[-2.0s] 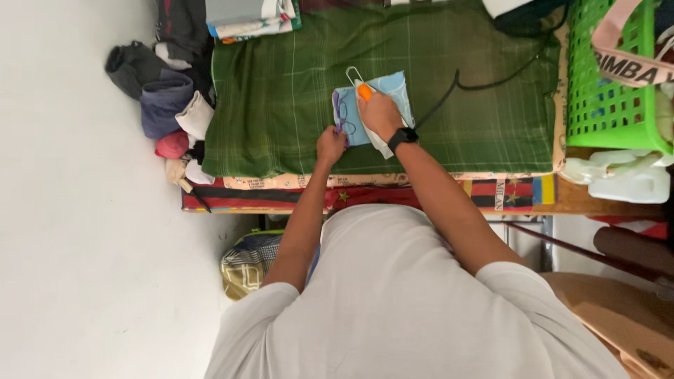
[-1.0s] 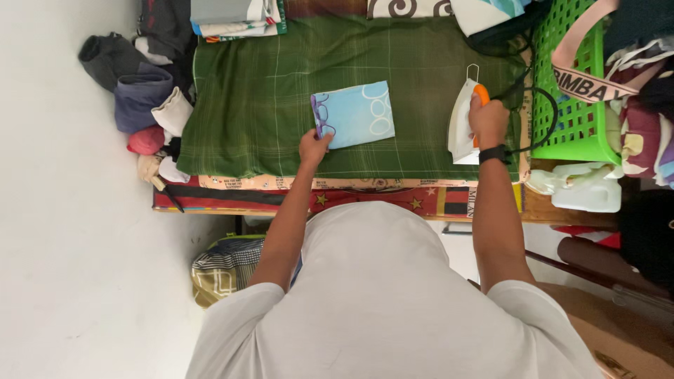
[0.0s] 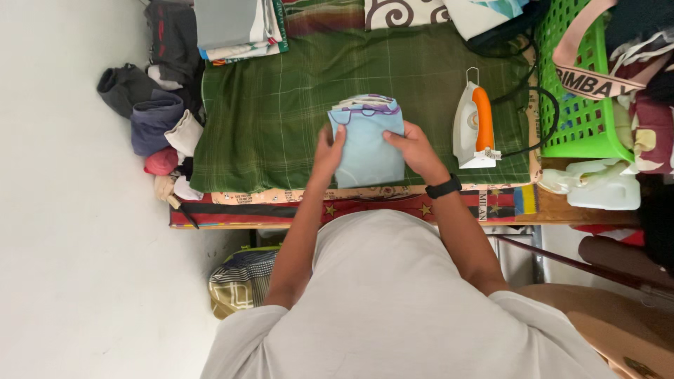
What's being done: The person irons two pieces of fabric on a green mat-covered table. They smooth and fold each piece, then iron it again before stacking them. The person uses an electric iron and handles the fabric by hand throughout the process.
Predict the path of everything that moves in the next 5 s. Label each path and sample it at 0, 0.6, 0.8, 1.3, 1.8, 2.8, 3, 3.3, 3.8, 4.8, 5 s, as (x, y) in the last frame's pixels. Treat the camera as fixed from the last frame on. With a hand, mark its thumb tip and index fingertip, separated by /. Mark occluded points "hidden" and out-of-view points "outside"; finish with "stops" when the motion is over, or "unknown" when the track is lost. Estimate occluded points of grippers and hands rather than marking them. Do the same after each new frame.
white iron with orange handle: (475, 125) (475, 125) (475, 125) (475, 125) (471, 127) (365, 142) (359, 135) (365, 131) (402, 118) (477, 147) (491, 145)
light blue cloth with purple trim: (368, 143) (366, 121) (371, 118) (369, 124) stops
left hand: (343, 129)/(331, 128) (347, 126)/(346, 135) (354, 140)/(347, 148) (356, 153)/(351, 157) (355, 159)/(355, 159) (354, 160)/(353, 164) (354, 160)/(353, 164) (355, 158)/(352, 163) (351, 158)/(349, 163) (358, 159)/(357, 163) (359, 158)/(357, 164)
right hand: (385, 134)/(378, 127) (399, 120)/(396, 122) (407, 127)/(405, 133) (394, 145)/(402, 141) (483, 103)/(499, 100) (354, 129)/(367, 130) (346, 120)/(361, 121) (352, 117)/(368, 118) (395, 97)/(408, 105) (478, 129)/(491, 141) (493, 125)/(510, 136)

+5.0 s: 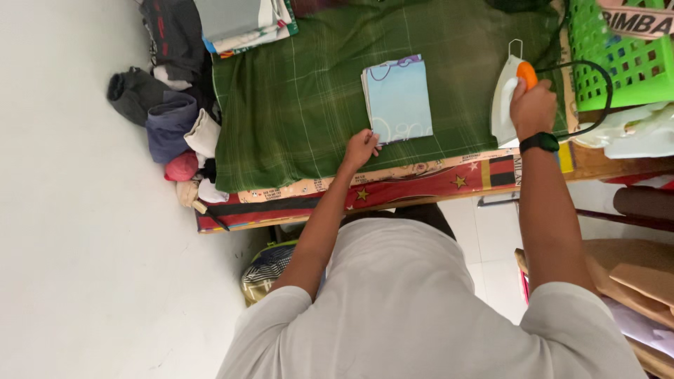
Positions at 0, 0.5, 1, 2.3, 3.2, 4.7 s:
light blue cloth with purple trim: (398, 99) (396, 103) (401, 98) (290, 104) (236, 9) (236, 9)
left hand: (378, 135)/(376, 141) (376, 134)/(374, 140) (375, 138)/(370, 144) (261, 115)/(257, 110) (208, 63)/(207, 64) (410, 97)/(413, 95)
right hand: (521, 78)/(540, 88) (486, 81)/(499, 70) (413, 85)/(420, 88) (321, 90)/(320, 85) (308, 54)/(309, 59) outside

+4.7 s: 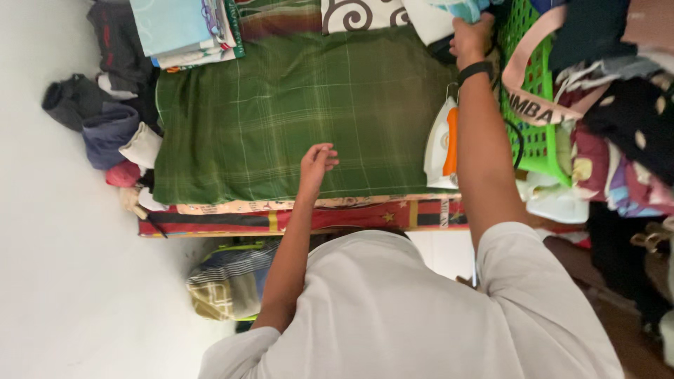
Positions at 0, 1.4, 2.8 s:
blue, teal and white patterned cloth: (444, 15) (320, 165) (305, 160)
left hand: (325, 150)/(331, 147) (276, 186)/(277, 188) (254, 172)/(253, 165)
right hand: (460, 20)/(479, 13) (288, 213)/(294, 202) (437, 143)/(448, 144)

